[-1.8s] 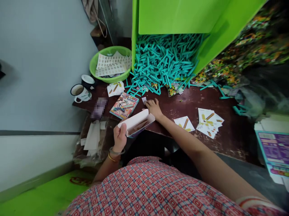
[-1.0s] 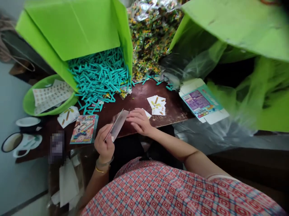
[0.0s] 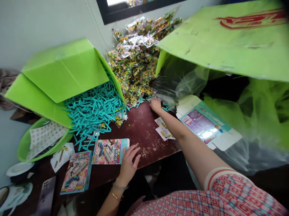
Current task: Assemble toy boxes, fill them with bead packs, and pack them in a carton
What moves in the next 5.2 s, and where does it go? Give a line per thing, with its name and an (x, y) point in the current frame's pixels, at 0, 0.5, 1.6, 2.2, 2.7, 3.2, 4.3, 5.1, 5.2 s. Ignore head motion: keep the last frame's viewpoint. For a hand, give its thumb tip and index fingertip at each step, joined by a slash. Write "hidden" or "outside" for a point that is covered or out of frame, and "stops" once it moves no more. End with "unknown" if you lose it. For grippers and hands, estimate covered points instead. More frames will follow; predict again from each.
colorful toy box: (111, 151) (111, 151) (111, 151) (111, 151) (111, 151) (111, 151) (119, 168) (130, 185) (129, 186)
clear bag of colorful beads: hidden hidden (124, 131) (146, 163) (143, 146) (131, 154) (141, 161) hidden hidden
teal T-shaped plastic tool: hidden hidden (126, 137) (147, 168) (146, 151) (136, 162) (160, 164) hidden hidden
black plastic pegboard: hidden hidden hidden hidden (159, 132) (137, 152) (155, 155) hidden hidden
left hand: (138, 154)/(140, 148) (138, 138)/(140, 137) (129, 132)/(131, 130) (148, 158)/(147, 157) (144, 143)/(143, 143) (132, 153)/(133, 149) (101, 179)/(101, 175) (98, 184)/(107, 184) (100, 189)/(111, 185)
right hand: (150, 103)/(151, 102) (143, 92)/(139, 89) (131, 149)/(126, 143) (201, 94)/(210, 92) (177, 138)/(176, 130) (142, 163)/(141, 147) (155, 159)/(150, 144) (118, 188)/(113, 173) (126, 172)/(119, 167)

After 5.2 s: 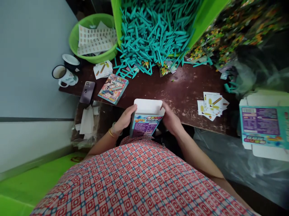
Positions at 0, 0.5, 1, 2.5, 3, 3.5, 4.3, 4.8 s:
colorful toy box: (147, 120) (146, 125) (146, 127) (108, 84) stops
colorful toy box: (266, 125) (266, 125) (266, 125) (255, 116) (262, 118) (270, 121) (158, 104) (150, 122)
left hand: (137, 105)/(141, 109) (141, 115)/(146, 107) (138, 115)/(143, 112) unknown
right hand: (168, 106)/(155, 102) (152, 114)/(147, 111) (151, 119)/(145, 115) (240, 119)/(257, 117) unknown

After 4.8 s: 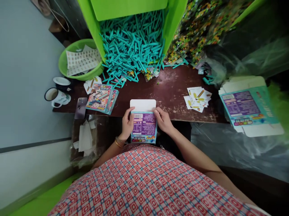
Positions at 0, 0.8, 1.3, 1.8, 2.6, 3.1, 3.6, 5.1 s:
colorful toy box: (144, 125) (140, 127) (139, 129) (139, 124) (145, 102) (146, 112) (144, 106) (138, 96)
left hand: (133, 113)/(134, 109) (132, 113)/(131, 103) (129, 118)/(134, 118) (122, 116)/(125, 110) (157, 114)/(158, 102) (154, 128)/(158, 120) (133, 103)/(133, 110) (142, 110)/(145, 108)
right hand: (154, 111)/(153, 117) (140, 112)/(137, 110) (146, 119)/(143, 114) (147, 122)/(144, 114) (191, 100)/(192, 97) (194, 102)/(192, 102) (199, 100)/(197, 102) (165, 88)/(167, 87)

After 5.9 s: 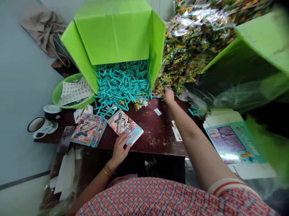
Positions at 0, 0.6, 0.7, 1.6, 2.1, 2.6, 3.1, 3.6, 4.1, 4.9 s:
colorful toy box: (126, 127) (124, 128) (124, 128) (124, 128) (124, 128) (124, 128) (124, 128) (123, 127) (117, 129) (139, 148)
clear bag of colorful beads: hidden hidden (157, 90) (121, 128) (121, 129) (125, 135) (135, 137) (161, 131) (160, 135) (177, 134)
teal T-shaped plastic tool: hidden hidden hidden (132, 101) (120, 123) (125, 132) (135, 136) (161, 129) (160, 134) (176, 133)
small white sachet: (158, 112) (158, 112) (158, 112) (158, 112) (158, 112) (158, 114) (158, 122) stops
left hand: (131, 143)/(133, 138) (139, 143)/(143, 141) (143, 144)/(146, 142) (121, 125)/(122, 123) (118, 126)/(118, 124) (126, 130)/(125, 126) (138, 137)/(136, 133) (122, 140)/(123, 134) (110, 134)/(112, 130) (119, 157)/(128, 150)
right hand: (162, 92)/(161, 91) (162, 89)/(160, 87) (157, 90)/(157, 87) (130, 106)/(131, 107) (125, 124)/(125, 123) (159, 113)/(158, 111) (136, 145)/(133, 139) (162, 138)/(161, 136) (161, 142)/(160, 140) (176, 141)/(177, 141)

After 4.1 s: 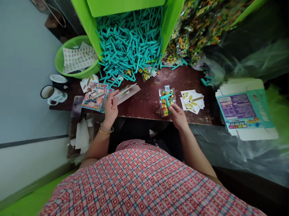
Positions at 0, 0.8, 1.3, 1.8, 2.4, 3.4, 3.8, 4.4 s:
colorful toy box: (124, 95) (147, 106) (147, 107) (132, 97) (130, 102) (131, 94) (125, 91) (125, 92)
clear bag of colorful beads: (167, 101) (185, 100) (183, 101) (160, 105) (157, 106) (158, 102) (156, 103) (156, 105)
teal T-shaped plastic tool: (167, 101) (184, 100) (182, 100) (158, 106) (154, 110) (156, 107) stops
left hand: (118, 96)/(120, 93) (130, 108)/(138, 105) (131, 111)/(141, 105) (122, 104)/(128, 97) (119, 104)/(125, 99) (130, 103)/(134, 98) (117, 95)/(121, 92) (117, 94)/(120, 91)
right hand: (168, 107)/(167, 106) (183, 106)/(183, 107) (182, 107)/(181, 107) (163, 101)/(164, 99) (159, 91)/(157, 85) (162, 109)/(159, 107) (162, 109)/(159, 105) (156, 116)/(160, 106)

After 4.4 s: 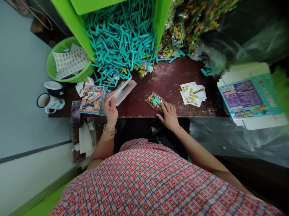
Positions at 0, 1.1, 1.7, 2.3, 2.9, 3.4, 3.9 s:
colorful toy box: (122, 92) (131, 97) stops
clear bag of colorful beads: (155, 102) (144, 97) (155, 100) (159, 107) (168, 100) (154, 101) (154, 97)
teal T-shaped plastic tool: (158, 103) (140, 95) (152, 101) (157, 109) (167, 102) (153, 105) (150, 103)
black plastic pegboard: hidden hidden hidden outside (185, 89) (162, 100) (162, 105)
left hand: (113, 97)/(116, 92) (144, 96)/(142, 95) (151, 102)/(148, 100) (155, 108)/(152, 105) (166, 99)/(163, 99) (156, 104)/(152, 101) (160, 102)/(158, 102)
right hand: (157, 114)/(160, 103) (155, 105)/(153, 96) (287, 58)/(280, 64) outside (197, 102)/(192, 95) (164, 110)/(175, 98) (161, 109)/(174, 96)

